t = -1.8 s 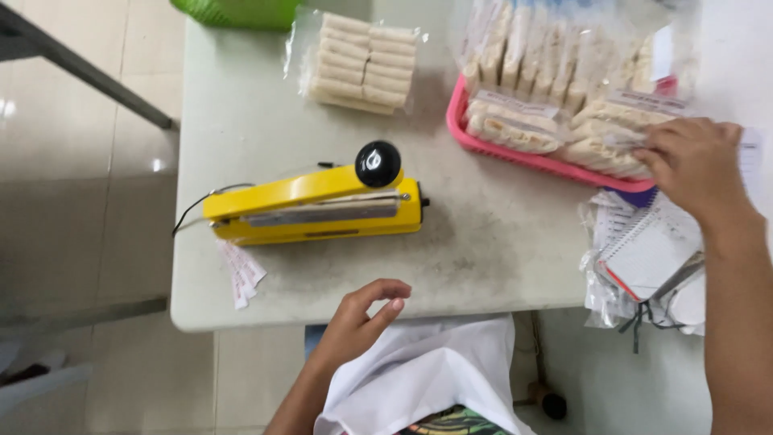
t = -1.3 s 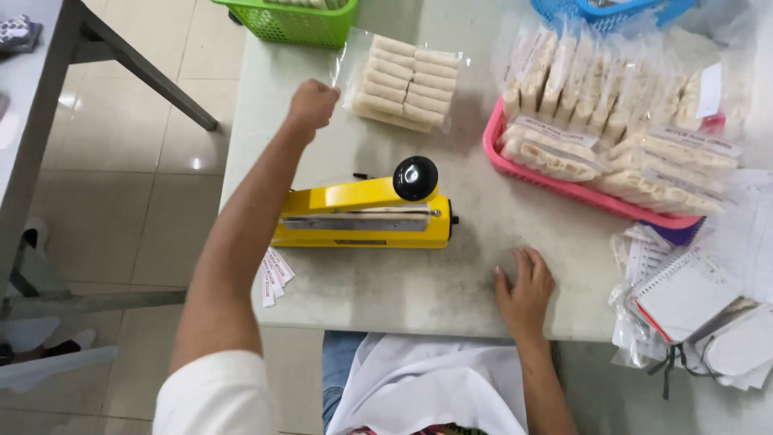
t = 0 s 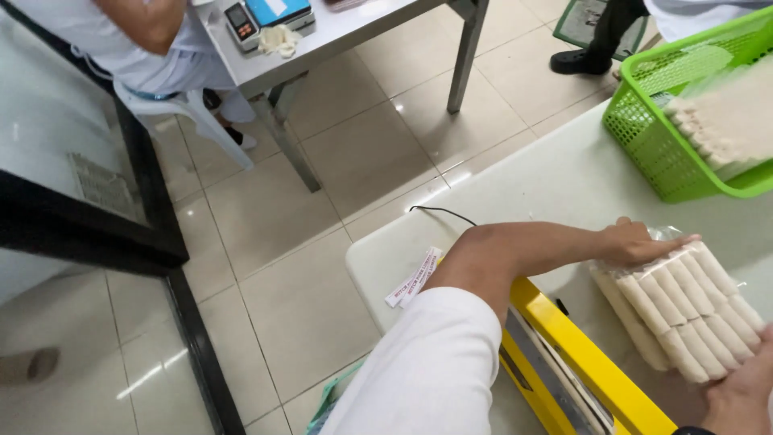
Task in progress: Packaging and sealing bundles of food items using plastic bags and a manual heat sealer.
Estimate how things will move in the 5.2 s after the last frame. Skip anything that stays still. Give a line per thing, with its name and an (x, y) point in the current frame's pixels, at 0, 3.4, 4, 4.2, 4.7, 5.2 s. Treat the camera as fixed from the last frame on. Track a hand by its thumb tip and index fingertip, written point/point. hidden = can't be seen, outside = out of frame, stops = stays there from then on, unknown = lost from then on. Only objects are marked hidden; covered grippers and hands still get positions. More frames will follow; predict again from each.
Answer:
stack of bagged spring rolls: (682, 308) outside outside outside outside outside
left hand: (694, 240)/(651, 260) outside outside outside outside outside
right hand: (770, 323)/(726, 299) outside outside outside outside outside

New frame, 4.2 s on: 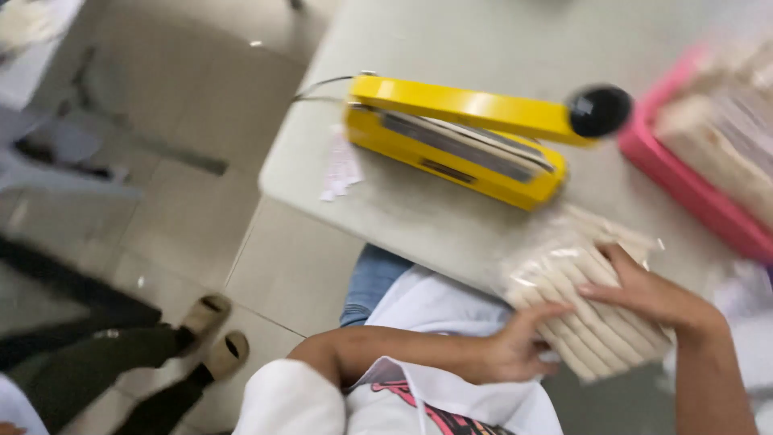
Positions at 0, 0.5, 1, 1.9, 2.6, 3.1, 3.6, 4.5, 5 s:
stack of bagged spring rolls: (586, 308) (636, 300) (636, 269) (646, 262) (640, 256) (665, 280) (677, 262) (671, 269) (691, 256)
left hand: (572, 314)/(576, 310) (635, 288)/(609, 296) (631, 281)/(611, 284) (562, 207)/(554, 212) (641, 196)/(586, 199) (638, 210)/(587, 190) (690, 275)/(702, 226) (686, 264)/(708, 239) (690, 259)/(702, 235)
right hand: (580, 291)/(583, 253) (607, 288)/(606, 242) (610, 246)/(594, 225) outside/(718, 242) (737, 243)/(665, 238) outside/(736, 283) (680, 278)/(723, 248) (673, 272)/(702, 244) (679, 270)/(698, 244)

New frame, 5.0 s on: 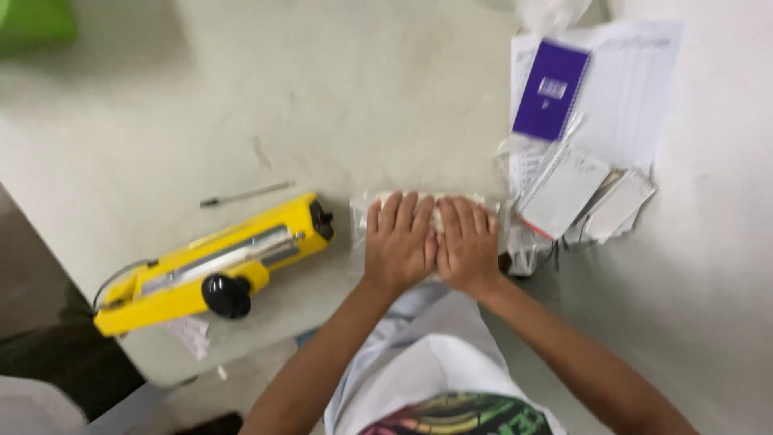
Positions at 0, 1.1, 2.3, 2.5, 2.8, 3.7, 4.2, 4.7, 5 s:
yellow heat sealer with black knob: (211, 268) (211, 268) (211, 268) (211, 268) (211, 268) (211, 268) (211, 268) (192, 309) (215, 273)
clear bag of spring rolls: hidden hidden (368, 320) (325, 369) (288, 351) (279, 349) (280, 313) (243, 327) (241, 331)
left hand: (434, 229)/(433, 197) (449, 219)/(436, 206) (338, 357)/(341, 353) (281, 409)/(281, 401) (267, 386)/(242, 373) (293, 367)/(260, 327) (267, 341)/(267, 315) (232, 345)/(237, 314) (232, 342)/(233, 320)
right hand: (438, 234)/(439, 198) (460, 194)/(458, 194) (392, 310)/(403, 308) (370, 340)/(377, 327) (321, 323)/(325, 315) (307, 327)/(311, 319) (281, 234)/(292, 213) (211, 236)/(247, 246) (279, 213)/(293, 231)

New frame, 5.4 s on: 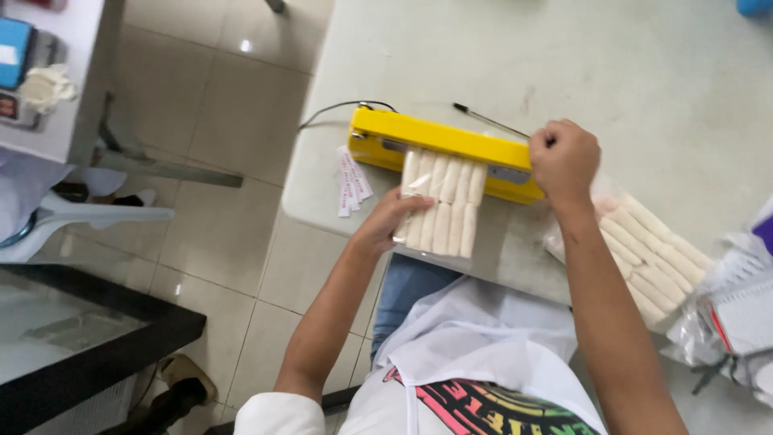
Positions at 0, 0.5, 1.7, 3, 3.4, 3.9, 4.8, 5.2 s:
clear bag of spring rolls: (440, 202) (438, 204) (466, 238) (466, 234) (475, 229) (475, 237) (501, 259) (494, 260)
white paper label strip: hidden hidden hidden (341, 171) (336, 185) (431, 223) (517, 256) (516, 261)
left hand: (436, 201)/(433, 194) (428, 202)/(436, 192) (411, 224)/(409, 197) (340, 177)/(340, 168) (332, 179)/(323, 182) (418, 215)/(417, 215) (510, 263)/(511, 251) (496, 250)/(495, 252)
right hand: (543, 136)/(549, 153) (547, 137)/(561, 157) (510, 250)/(515, 240) (507, 236)/(507, 232) (519, 234)/(518, 231) (517, 245)/(512, 240) (532, 258)/(507, 243) (531, 260)/(505, 248)

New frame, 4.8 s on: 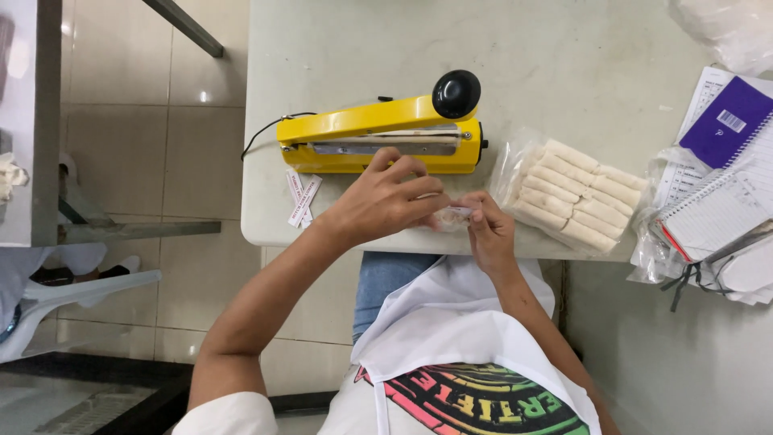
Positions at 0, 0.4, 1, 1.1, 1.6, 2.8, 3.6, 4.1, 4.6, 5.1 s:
clear bag of spring rolls: (444, 217) (439, 221) (431, 218) (432, 219) (431, 221) (388, 201) (388, 202) (389, 200) (385, 194) (388, 209)
white paper label strip: (449, 208) (452, 214) (443, 209) (443, 210) (438, 216) (379, 143) (380, 147) (381, 145) (380, 143) (387, 163)
left hand: (446, 216)/(442, 205) (433, 209)/(431, 210) (421, 207)/(419, 204) (419, 204)/(421, 201) (412, 204)/(415, 205) (384, 171)/(386, 174) (380, 173)/(387, 169) (388, 170)/(389, 172) (388, 168)/(390, 171) (385, 196)/(394, 183)
right hand: (477, 211)/(454, 205) (477, 214)/(454, 210) (475, 209)/(456, 205) (477, 209)/(456, 206) (453, 226)/(450, 204) (437, 105)/(446, 118) (452, 107)/(464, 124) (452, 111)/(460, 122) (453, 110)/(460, 127) (449, 99)/(458, 74)

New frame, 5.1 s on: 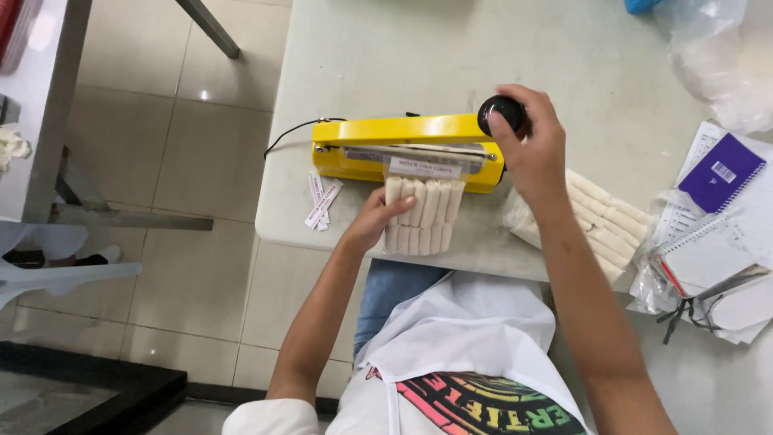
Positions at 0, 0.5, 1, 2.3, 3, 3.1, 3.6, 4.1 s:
clear bag of spring rolls: (423, 210) (472, 223) (656, 142) (630, 154) stops
clear bag of spring rolls: hidden hidden hidden (584, 219) (469, 219) (459, 228) (462, 235) (458, 251)
white paper label strip: (425, 167) (471, 200) (654, 96) (623, 111) stops
left hand: (413, 200)/(419, 189) (432, 231)/(443, 201) (474, 235)/(482, 218) (553, 224)/(556, 210) (430, 220)/(431, 223) (438, 232)/(433, 214) (443, 223)/(452, 226) (450, 259)/(451, 222)
right hand: (496, 113)/(506, 91) (526, 221)/(520, 205) (683, 86)/(679, 89) (615, 218)/(623, 220) (468, 243)/(476, 204) (458, 238)/(462, 208) (465, 226)/(455, 224) (484, 228)/(481, 228)

